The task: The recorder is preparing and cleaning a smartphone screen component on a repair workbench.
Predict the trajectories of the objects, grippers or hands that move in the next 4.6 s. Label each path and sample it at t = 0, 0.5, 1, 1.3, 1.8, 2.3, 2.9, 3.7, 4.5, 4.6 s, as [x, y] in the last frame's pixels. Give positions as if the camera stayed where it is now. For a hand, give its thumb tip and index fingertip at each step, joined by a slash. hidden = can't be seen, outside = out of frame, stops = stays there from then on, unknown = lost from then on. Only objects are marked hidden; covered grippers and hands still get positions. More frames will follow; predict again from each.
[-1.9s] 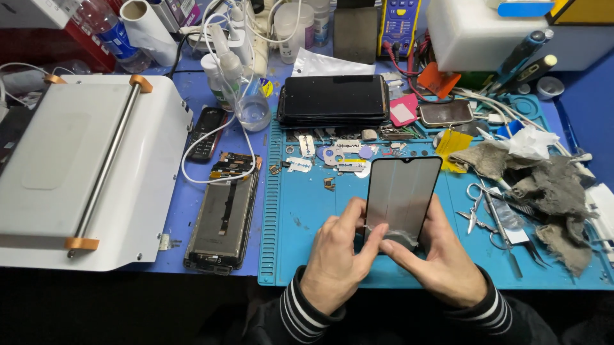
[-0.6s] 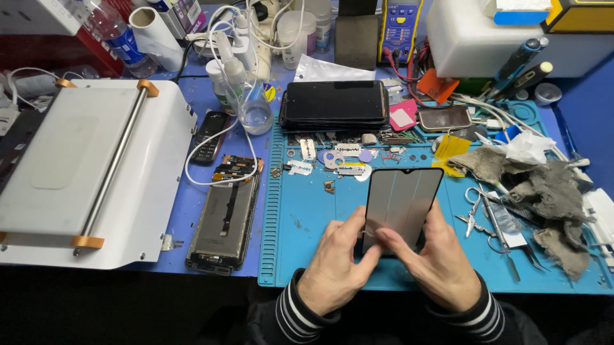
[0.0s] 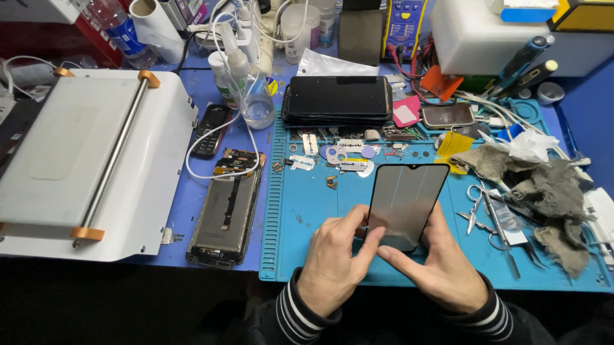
left hand: [381, 231]/[376, 226] [402, 254]/[387, 225] [388, 228]/[380, 229] [387, 232]/[378, 232] [388, 226]/[380, 231] [391, 227]/[378, 229] [396, 221]/[395, 214] [397, 242]/[392, 213] [379, 220]/[377, 217] [380, 231]/[377, 217]
right hand: [383, 247]/[397, 197] [386, 232]/[411, 203] [388, 240]/[409, 200] [392, 234]/[403, 200] [395, 234]/[413, 190] [398, 238]/[409, 200] [405, 235]/[407, 200] [399, 226]/[407, 207] [400, 232]/[406, 201] [399, 231]/[405, 200]

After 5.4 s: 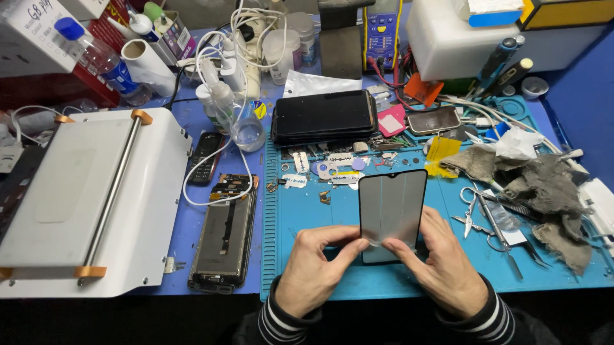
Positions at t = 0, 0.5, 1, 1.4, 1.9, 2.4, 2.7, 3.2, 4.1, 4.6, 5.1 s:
left hand: [370, 243]/[375, 237] [366, 233]/[365, 239] [369, 231]/[368, 232] [364, 241]/[371, 232] [364, 231]/[365, 232] [370, 236]/[374, 233] [365, 234]/[366, 237] [368, 237]/[368, 229] [358, 258]/[371, 234] [367, 257]/[361, 262] [361, 259]/[363, 253]
right hand: [390, 244]/[393, 218] [388, 243]/[391, 211] [389, 244]/[391, 214] [390, 245]/[391, 216] [388, 246]/[391, 216] [390, 246]/[391, 218] [390, 245]/[393, 215] [389, 246]/[392, 217] [364, 229]/[405, 194] [365, 246]/[403, 201] [367, 237]/[402, 210]

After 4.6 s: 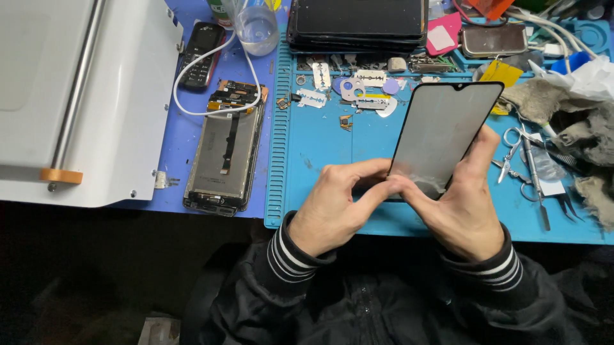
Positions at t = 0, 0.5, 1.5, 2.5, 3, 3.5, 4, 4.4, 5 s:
black-bordered phone screen glass: [438, 137] [442, 135] [447, 137] [437, 131] [442, 137] [429, 145] [435, 146] stops
left hand: [402, 188]/[392, 193] [387, 190]/[393, 184] [390, 192]/[395, 182] [388, 190]/[387, 181] [390, 192]/[395, 183] [401, 166]/[398, 175] [399, 179]/[387, 189] [400, 171]/[403, 179] [405, 176]/[408, 180]
right hand: [395, 176]/[455, 127] [397, 166]/[447, 139] [401, 167]/[448, 119] [401, 171]/[450, 130] [402, 171]/[443, 132] [400, 182]/[428, 134] [404, 175]/[438, 136] [401, 185]/[429, 135] [399, 182]/[435, 147]

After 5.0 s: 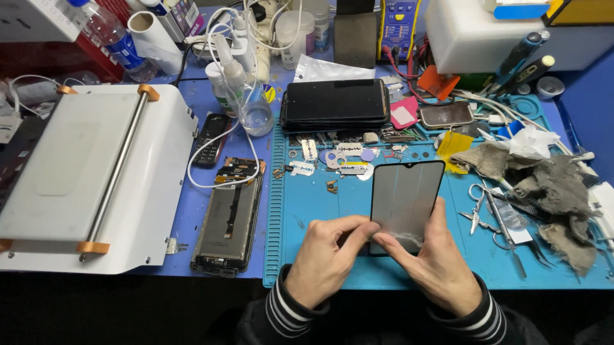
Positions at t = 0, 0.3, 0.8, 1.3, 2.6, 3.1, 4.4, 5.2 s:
left hand: [379, 233]/[383, 236] [372, 234]/[380, 232] [375, 230]/[383, 231] [373, 238]/[373, 242] [370, 231]/[371, 238] [377, 256]/[378, 230] [371, 236]/[372, 234] [372, 237]/[368, 237]
right hand: [380, 237]/[408, 205] [378, 243]/[397, 193] [377, 237]/[403, 204] [379, 229]/[409, 197] [378, 244]/[396, 196] [375, 236]/[399, 198] [379, 230]/[399, 188] [379, 231]/[400, 187]

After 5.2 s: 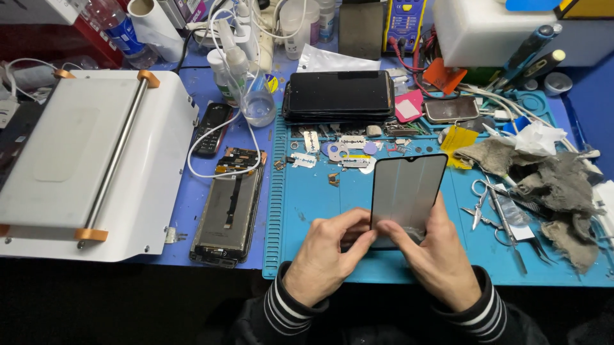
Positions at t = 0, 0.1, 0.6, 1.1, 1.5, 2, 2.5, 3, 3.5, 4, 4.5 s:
left hand: [377, 232]/[373, 232] [379, 243]/[379, 222] [376, 230]/[376, 232] [383, 241]/[381, 235] [378, 233]/[382, 226] [385, 230]/[382, 233] [378, 246]/[377, 236] [379, 233]/[381, 233] [379, 248]/[381, 231] [358, 222]/[366, 200] [314, 270]/[311, 285]
right hand: [384, 226]/[406, 183] [385, 226]/[412, 187] [386, 241]/[401, 194] [384, 237]/[405, 189] [385, 236]/[401, 191] [387, 237]/[403, 191] [380, 233]/[412, 190] [386, 244]/[404, 194] [378, 233]/[411, 194] [385, 239]/[401, 189] [390, 231]/[408, 181]

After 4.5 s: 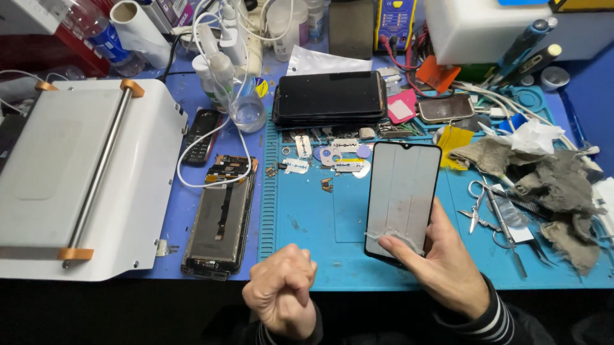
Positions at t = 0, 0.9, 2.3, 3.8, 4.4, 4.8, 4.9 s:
left hand: [305, 283]/[302, 299] [326, 230]/[328, 262] [362, 227]/[367, 224] [364, 247]/[371, 222] [367, 236]/[366, 231] [380, 260]/[377, 226] [372, 237]/[373, 235]
right hand: [384, 239]/[401, 187] [389, 239]/[403, 190] [385, 232]/[413, 207] [374, 229]/[407, 192] [375, 243]/[401, 193] [376, 238]/[416, 204] [377, 241]/[414, 206]

